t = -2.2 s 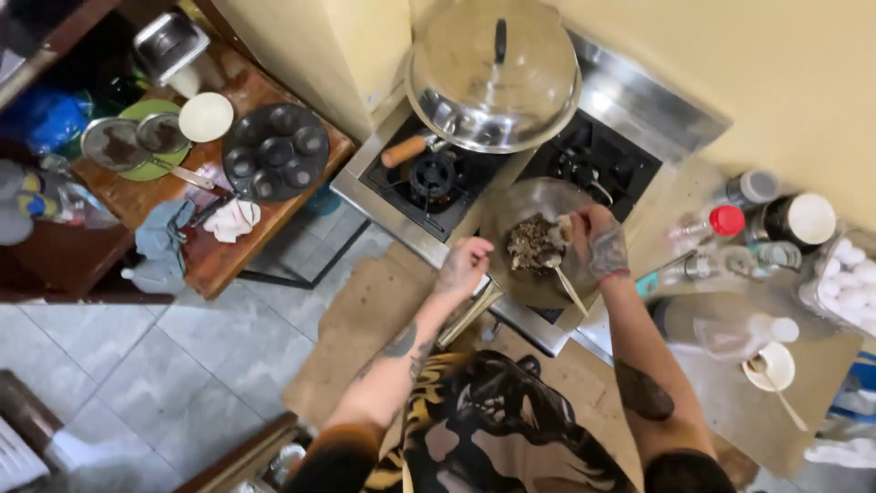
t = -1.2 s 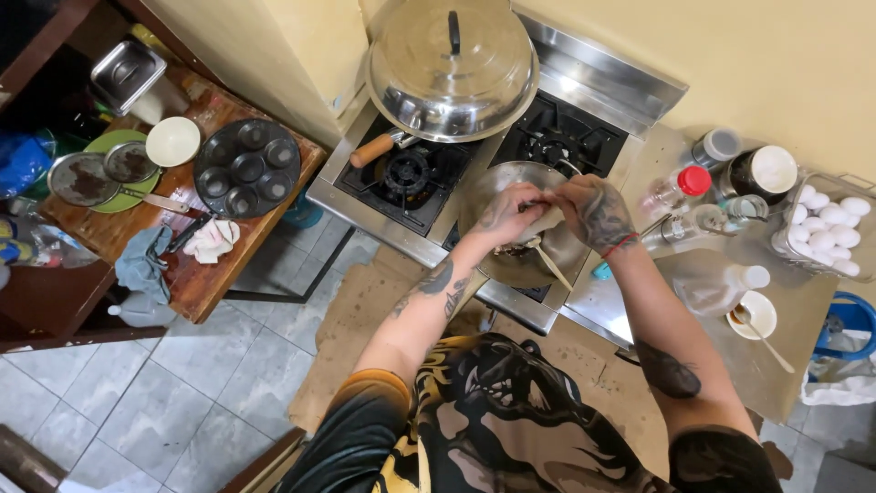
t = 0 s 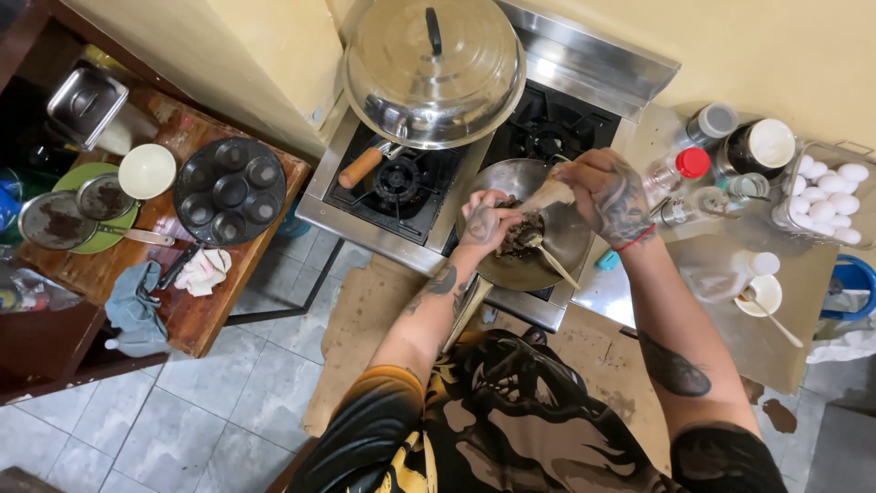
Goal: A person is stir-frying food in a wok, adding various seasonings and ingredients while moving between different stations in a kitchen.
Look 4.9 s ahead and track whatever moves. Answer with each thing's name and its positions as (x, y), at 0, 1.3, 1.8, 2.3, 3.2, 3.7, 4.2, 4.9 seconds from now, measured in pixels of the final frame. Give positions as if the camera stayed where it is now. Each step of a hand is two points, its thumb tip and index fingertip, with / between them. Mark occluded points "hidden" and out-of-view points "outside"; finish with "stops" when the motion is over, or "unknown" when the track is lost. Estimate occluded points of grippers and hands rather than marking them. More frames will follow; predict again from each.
small clear plastic bag of meat: (543, 196) outside hidden hidden hidden hidden hidden hidden
small clear plastic bag of meat: hidden hidden hidden hidden outside outside outside (616, 348)
left hand: (520, 217)/(519, 216) outside (717, 415)/(726, 407) outside outside outside outside (638, 353)/(607, 336)
right hand: (568, 178)/(560, 177) outside (734, 396)/(731, 405) (635, 379)/(645, 379) outside outside outside (604, 333)/(604, 334)

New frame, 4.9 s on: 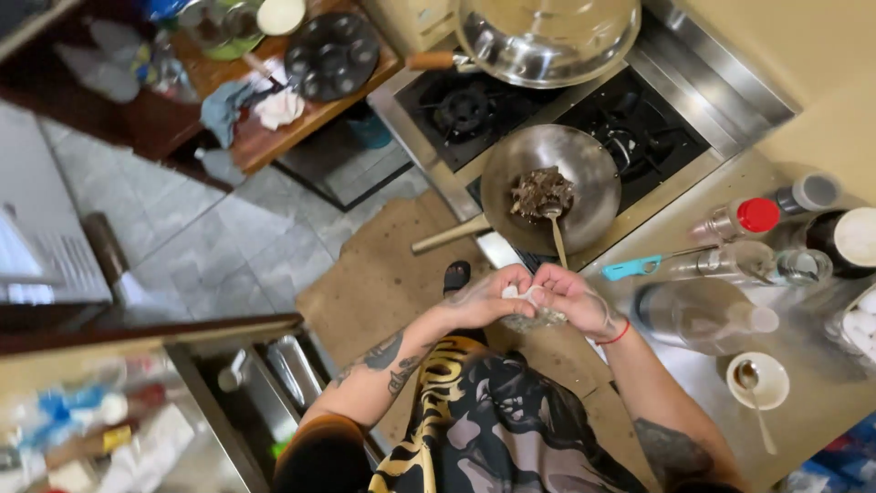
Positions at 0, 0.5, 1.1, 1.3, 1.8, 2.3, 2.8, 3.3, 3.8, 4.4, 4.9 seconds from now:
small clear plastic bag of meat: (528, 304) (522, 180) (533, 188) (538, 188) (538, 182) (536, 183) (532, 192) (538, 185) (542, 187) (543, 188) (552, 186)
left hand: (540, 310)/(527, 290) (523, 189)/(523, 182) (520, 182)/(530, 171) (524, 173)/(536, 160) (520, 172)/(539, 156) (525, 174)/(529, 150) (526, 185)/(526, 181) (528, 195)/(533, 168) (521, 172)/(522, 165) (534, 180)/(539, 185) (542, 206)/(548, 201)
right hand: (528, 289)/(528, 291) (527, 183)/(529, 174) (542, 203)/(549, 200) (550, 201)/(553, 199) (553, 195)/(557, 193) (542, 192)/(554, 194) (540, 183)/(548, 194) (553, 186)/(554, 194) (553, 192)/(558, 201) (542, 183)/(545, 190) (553, 184)/(558, 191)

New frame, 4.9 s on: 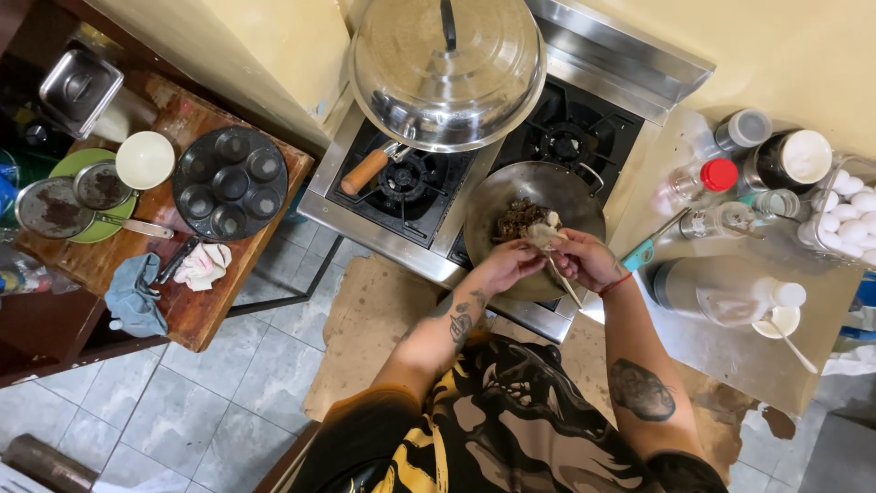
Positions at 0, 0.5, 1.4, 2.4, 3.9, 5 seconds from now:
small clear plastic bag of meat: (543, 234) (537, 229) (527, 251) (535, 240) stops
left hand: (537, 251)/(537, 240) (530, 239)/(520, 233) (533, 251)/(535, 236) (523, 255)/(520, 240) (515, 230)/(516, 230) (509, 234)/(508, 234)

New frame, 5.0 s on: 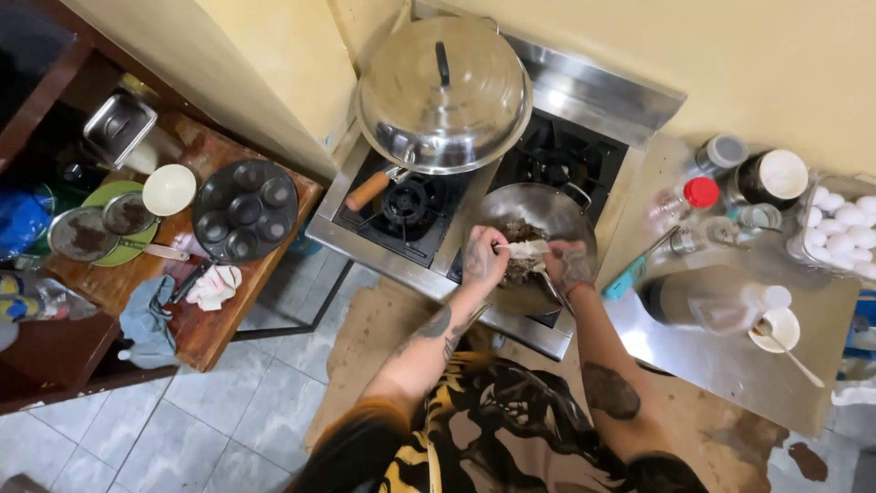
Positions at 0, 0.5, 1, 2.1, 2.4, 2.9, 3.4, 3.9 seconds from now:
small clear plastic bag of meat: (528, 252) (525, 258) (606, 281) outside hidden hidden hidden hidden
left hand: (500, 244)/(500, 243) (514, 250)/(515, 245) (536, 247)/(533, 221) (586, 398)/(568, 384) outside outside outside outside
right hand: (549, 245)/(552, 247) (531, 270)/(536, 253) (608, 285)/(606, 280) outside outside (689, 408)/(697, 409) (614, 473)/(618, 456) (595, 479)/(599, 463)

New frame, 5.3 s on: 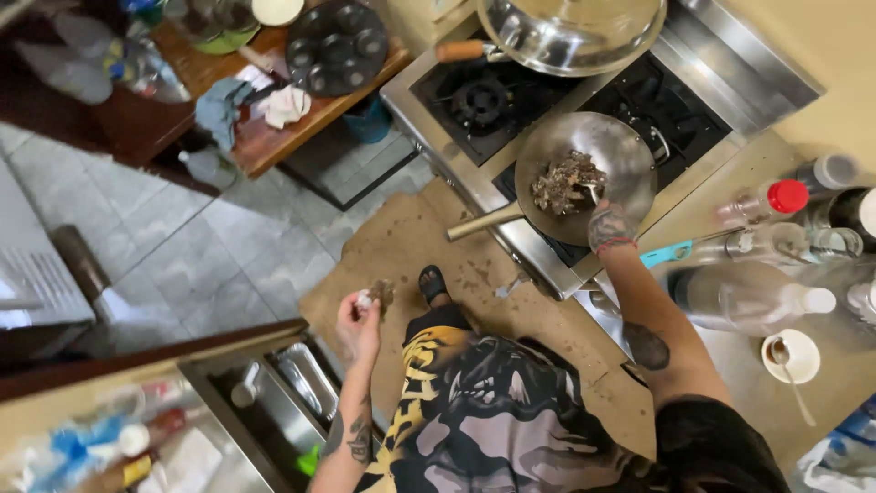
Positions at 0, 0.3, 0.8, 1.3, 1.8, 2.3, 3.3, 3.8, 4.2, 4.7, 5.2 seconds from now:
small clear plastic bag of meat: (374, 296) (394, 222) (428, 219) (432, 223) (447, 210) (453, 213) (443, 221) (463, 202) (484, 193) stops
long metal stirring spoon: (593, 193) (601, 235) (634, 226) (629, 192) (597, 220) (608, 218) (596, 219) (615, 228) (611, 200) (582, 211) (608, 204)
left hand: (380, 305)/(368, 299) (394, 230)/(385, 222) (428, 224)/(420, 217) (433, 232)/(426, 224) (447, 217)/(441, 210) (452, 220)/(447, 213) (440, 221)/(438, 218) (464, 210)/(463, 199) (485, 199)/(485, 187) (489, 193)/(485, 188) (480, 180)/(483, 181)
right hand: (605, 232)/(611, 208) (623, 242)/(637, 225) (634, 242)/(643, 239) (645, 207)/(644, 202) (604, 228)/(605, 229) (622, 223)/(613, 226) (598, 216)/(601, 222) (626, 234)/(626, 239) (623, 207)/(622, 210) (589, 220)/(590, 221) (614, 224)/(620, 228)

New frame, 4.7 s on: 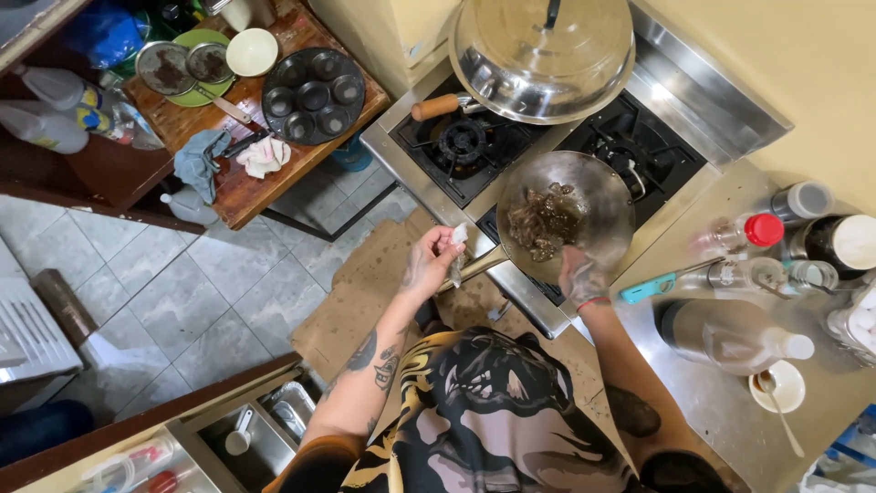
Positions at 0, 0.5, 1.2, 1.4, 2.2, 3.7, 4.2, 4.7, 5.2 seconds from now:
small clear plastic bag of meat: (457, 252) (455, 252) (461, 255) (472, 255) (510, 244) (554, 252) (557, 256) (562, 235) (561, 258)
long metal stirring spoon: (560, 241) (585, 231) (572, 252) (561, 243) (569, 270) hidden hidden (580, 280) hidden
left hand: (464, 246)/(459, 240) (453, 236)/(457, 235) (459, 235)/(467, 239) (477, 244)/(479, 237) (519, 240)/(531, 235) (554, 233)/(552, 239) (558, 228)/(567, 233) (556, 244)/(552, 229) (545, 257)/(557, 251)
right hand: (568, 251)/(569, 249) (592, 251)/(599, 254) (581, 258)/(576, 272) (564, 245)/(568, 248) (569, 285)/(581, 276) (545, 244)/(550, 242) (571, 229)/(557, 233) (566, 244)/(577, 242) (562, 270)/(571, 259)

